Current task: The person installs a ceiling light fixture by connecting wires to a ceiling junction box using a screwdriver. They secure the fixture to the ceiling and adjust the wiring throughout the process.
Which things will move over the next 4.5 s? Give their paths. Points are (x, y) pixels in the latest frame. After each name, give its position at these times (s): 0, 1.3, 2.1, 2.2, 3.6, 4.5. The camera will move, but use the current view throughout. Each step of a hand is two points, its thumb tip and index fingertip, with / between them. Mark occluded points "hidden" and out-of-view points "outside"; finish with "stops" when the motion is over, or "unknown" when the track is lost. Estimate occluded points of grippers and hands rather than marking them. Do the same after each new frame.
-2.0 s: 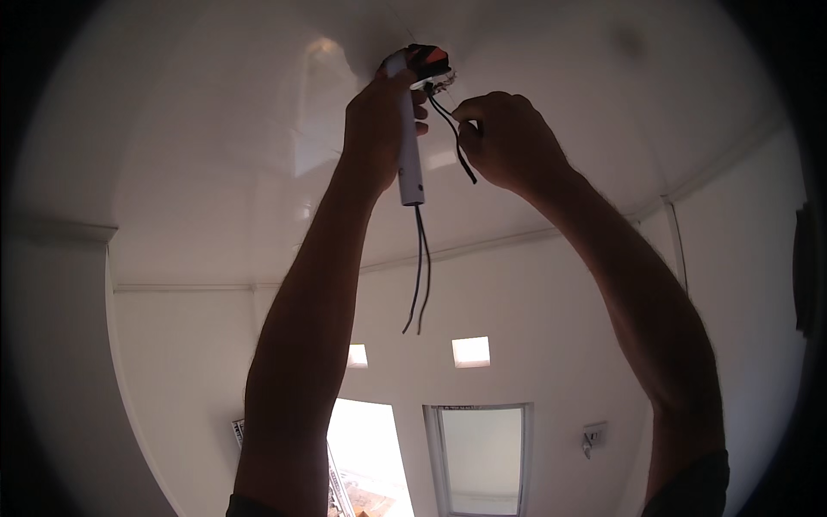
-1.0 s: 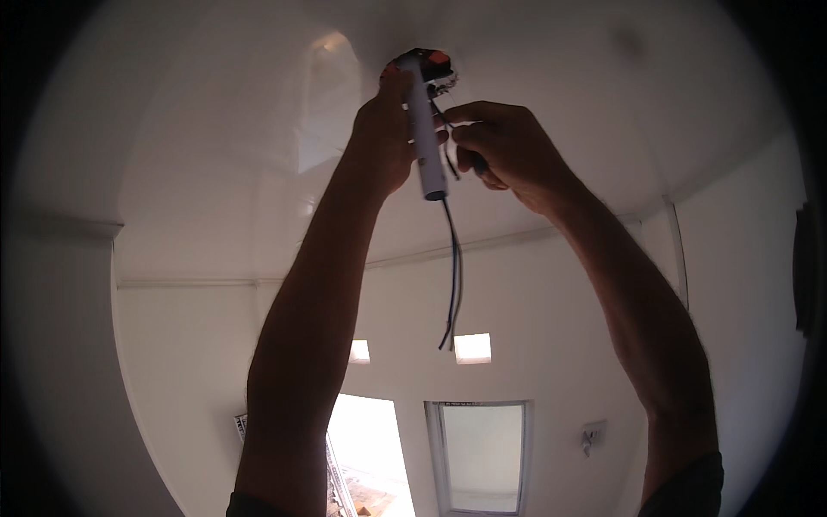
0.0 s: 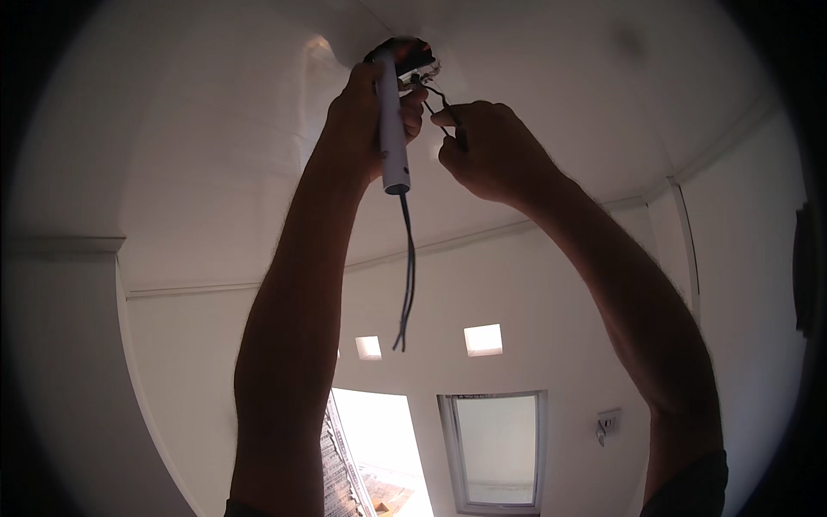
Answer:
white tube with wire leads: (390, 123) (401, 134) (398, 136) (398, 135) (394, 134) (425, 135)
blue tie wire: (441, 109) (445, 105) (438, 111) (436, 110) (420, 127) (448, 134)
left hand: (383, 61)/(403, 78) (426, 97)/(428, 106) (416, 91)/(421, 98) (414, 91)/(418, 99) (408, 90)/(410, 96) (449, 102)/(446, 97)
right hand: (452, 141)/(442, 123) (474, 133)/(475, 133) (465, 135)/(461, 130) (460, 139)/(459, 133) (412, 87)/(403, 88) (430, 71)/(426, 88)

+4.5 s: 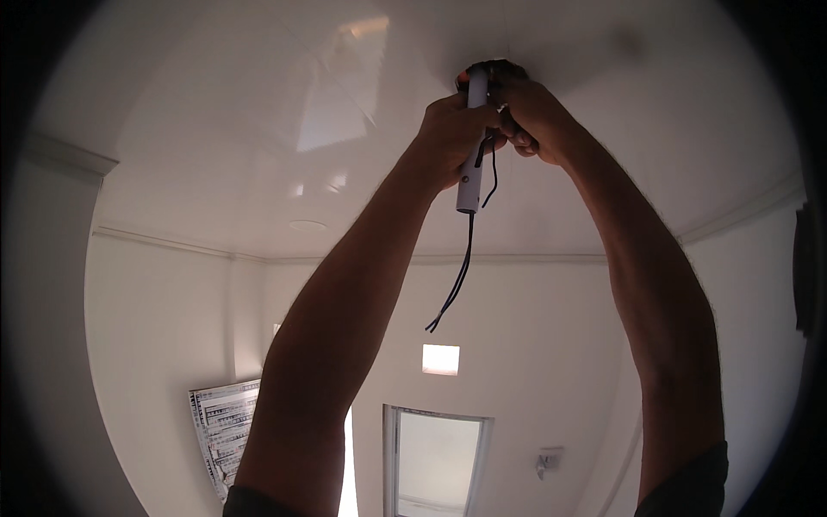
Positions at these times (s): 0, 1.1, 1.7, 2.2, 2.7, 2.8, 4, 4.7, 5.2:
white tube with wire leads: (473, 142) (469, 142) (492, 137) (496, 138) (482, 133) (480, 133) (473, 140) (478, 134) (490, 133)
blue tie wire: (492, 149) (493, 153) (507, 184) (515, 173) (494, 159) (490, 161) (487, 167) (506, 158) (509, 149)
left hand: (507, 120)/(503, 115) (506, 121)/(501, 108) (505, 123)/(484, 102) (514, 126)/(495, 95) (498, 120)/(482, 92) (497, 117)/(482, 86) (513, 133)/(492, 81) (507, 125)/(476, 76) (493, 106)/(486, 89)
right hand: (495, 86)/(484, 99) (488, 86)/(497, 108) (488, 86)/(490, 102) (486, 98)/(482, 94) (483, 107)/(472, 92) (483, 111)/(470, 91) (493, 112)/(475, 94) (476, 89)/(476, 103) (485, 89)/(483, 105)

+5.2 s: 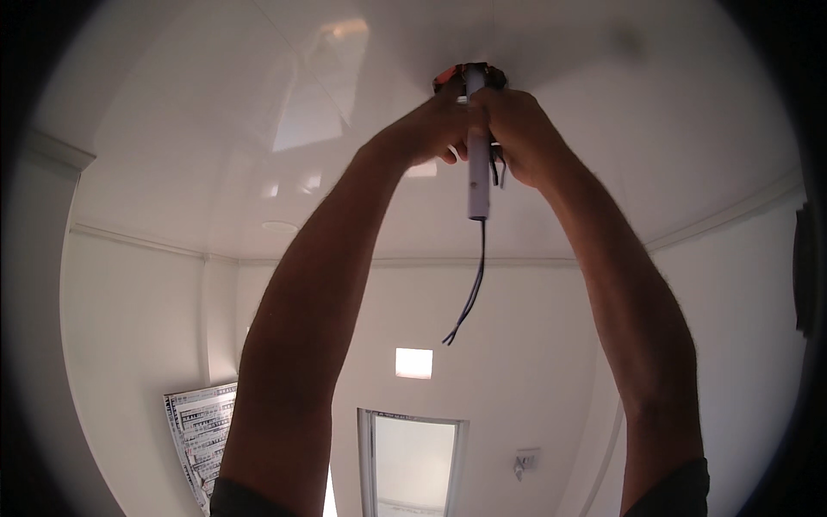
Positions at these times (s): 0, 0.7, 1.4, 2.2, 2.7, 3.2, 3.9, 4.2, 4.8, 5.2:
white tube with wire leads: (478, 145) (485, 149) (486, 149) (492, 153) (491, 154) (497, 156) (497, 156) (494, 154) (484, 158) (460, 157)
blue tie wire: (496, 160) (466, 94) (455, 86) (460, 93) (455, 89) (452, 94) (450, 94) (435, 99) (412, 95) (434, 59)
left hand: (485, 119)/(475, 101) (455, 89)/(456, 81) (444, 93)/(442, 89) (450, 98)/(452, 86) (436, 96)/(441, 79) (448, 114)/(437, 107) (434, 105)/(435, 95) (422, 109)/(432, 100) (396, 102)/(377, 100) (435, 85)/(422, 75)
right hand: (477, 101)/(473, 117) (479, 105)/(480, 119) (466, 104)/(478, 122) (469, 107)/(483, 127) (467, 107)/(479, 127) (475, 111)/(483, 133) (477, 110)/(482, 136) (473, 114)/(480, 135) (464, 114)/(471, 137) (448, 111)/(453, 134)

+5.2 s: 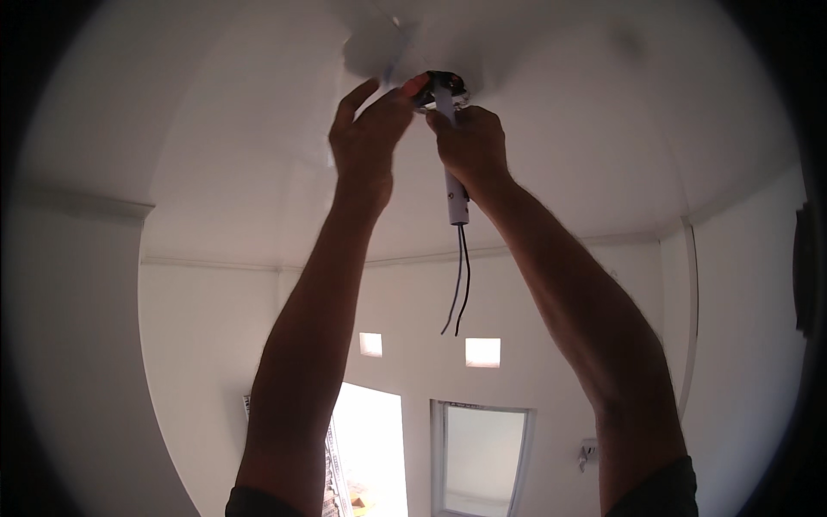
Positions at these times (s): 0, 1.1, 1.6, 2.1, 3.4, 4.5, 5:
white tube with wire leads: (451, 154) (427, 155) (424, 155) (427, 154) (421, 153) stops
blue tie wire: (392, 74) (462, 126) (458, 130) (460, 128) (448, 130) (455, 135) (452, 126)
left hand: (396, 99)/(390, 90) (442, 109)/(440, 114) (440, 108)/(437, 106) (443, 107)/(430, 92) (447, 126)/(425, 94) (450, 124)/(433, 94) (440, 125)/(427, 98)
right hand: (427, 115)/(442, 134) (469, 136)/(469, 142) (464, 138)/(458, 147) (464, 142)/(461, 150) (455, 137)/(446, 141) (455, 145)/(452, 142) (457, 141)/(453, 141)

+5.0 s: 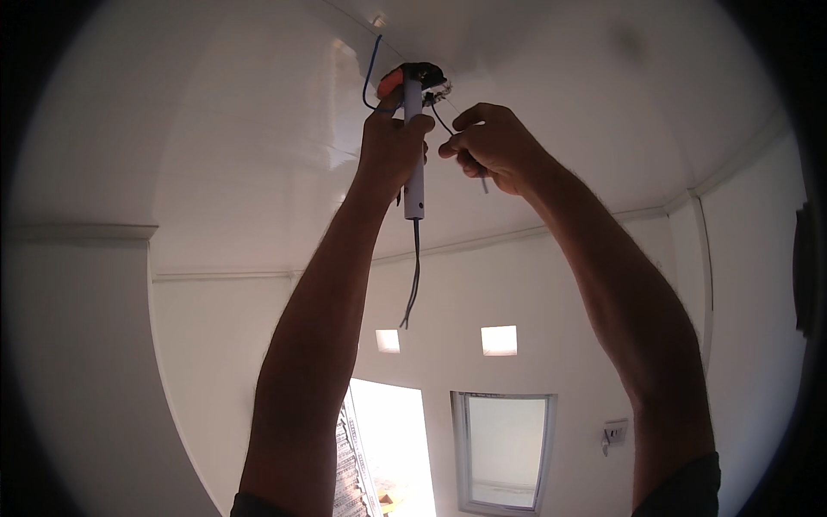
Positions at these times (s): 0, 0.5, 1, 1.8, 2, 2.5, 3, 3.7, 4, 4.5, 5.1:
white tube with wire leads: (413, 149) (413, 148) (424, 149) (437, 144) (440, 145) (443, 143) (444, 136) (463, 135) (462, 133) (455, 135) (448, 138)
blue tie wire: (442, 121) (436, 100) (430, 88) (446, 68) (456, 70) (447, 83) (442, 86) (442, 96) (439, 100) (450, 88) (454, 106)
left hand: (430, 122)/(415, 96) (428, 125)/(420, 111) (434, 123)/(421, 94) (444, 127)/(410, 92) (446, 127)/(406, 95) (450, 123)/(417, 98) (451, 130)/(409, 90) (461, 118)/(445, 100) (458, 113)/(450, 95) (453, 117)/(424, 82) (447, 120)/(421, 83)
right hand: (448, 136)/(446, 137) (448, 105)/(448, 114) (428, 110)/(435, 106) (447, 69)/(450, 73) (458, 66)/(457, 71) (443, 83)/(449, 84) (456, 101)/(460, 100) (442, 93)/(449, 91) (435, 95)/(440, 96) (463, 74)/(448, 71) (464, 115)/(451, 86)

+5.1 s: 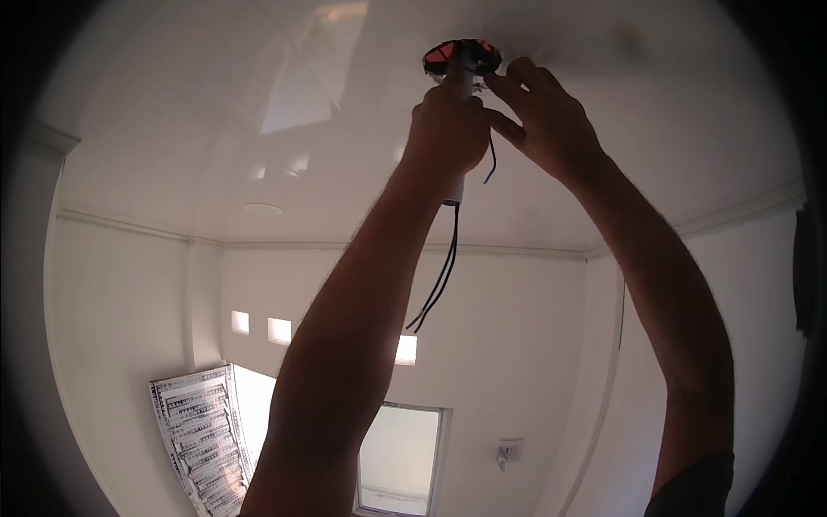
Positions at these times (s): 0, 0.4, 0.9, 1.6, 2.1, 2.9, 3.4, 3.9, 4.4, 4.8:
blue tie wire: (485, 101) (495, 96) (502, 95) (511, 73) (502, 81) (506, 82) (487, 77) (486, 81) (487, 86) (515, 101)
right hand: (489, 113)/(493, 82) (485, 89)/(493, 84) (498, 73)/(489, 84) (533, 103)/(523, 70) (501, 90)/(488, 65) (510, 90)/(495, 106) (490, 81)/(492, 72) (490, 76)/(494, 92) (482, 75)/(485, 98) (554, 112)/(533, 83)

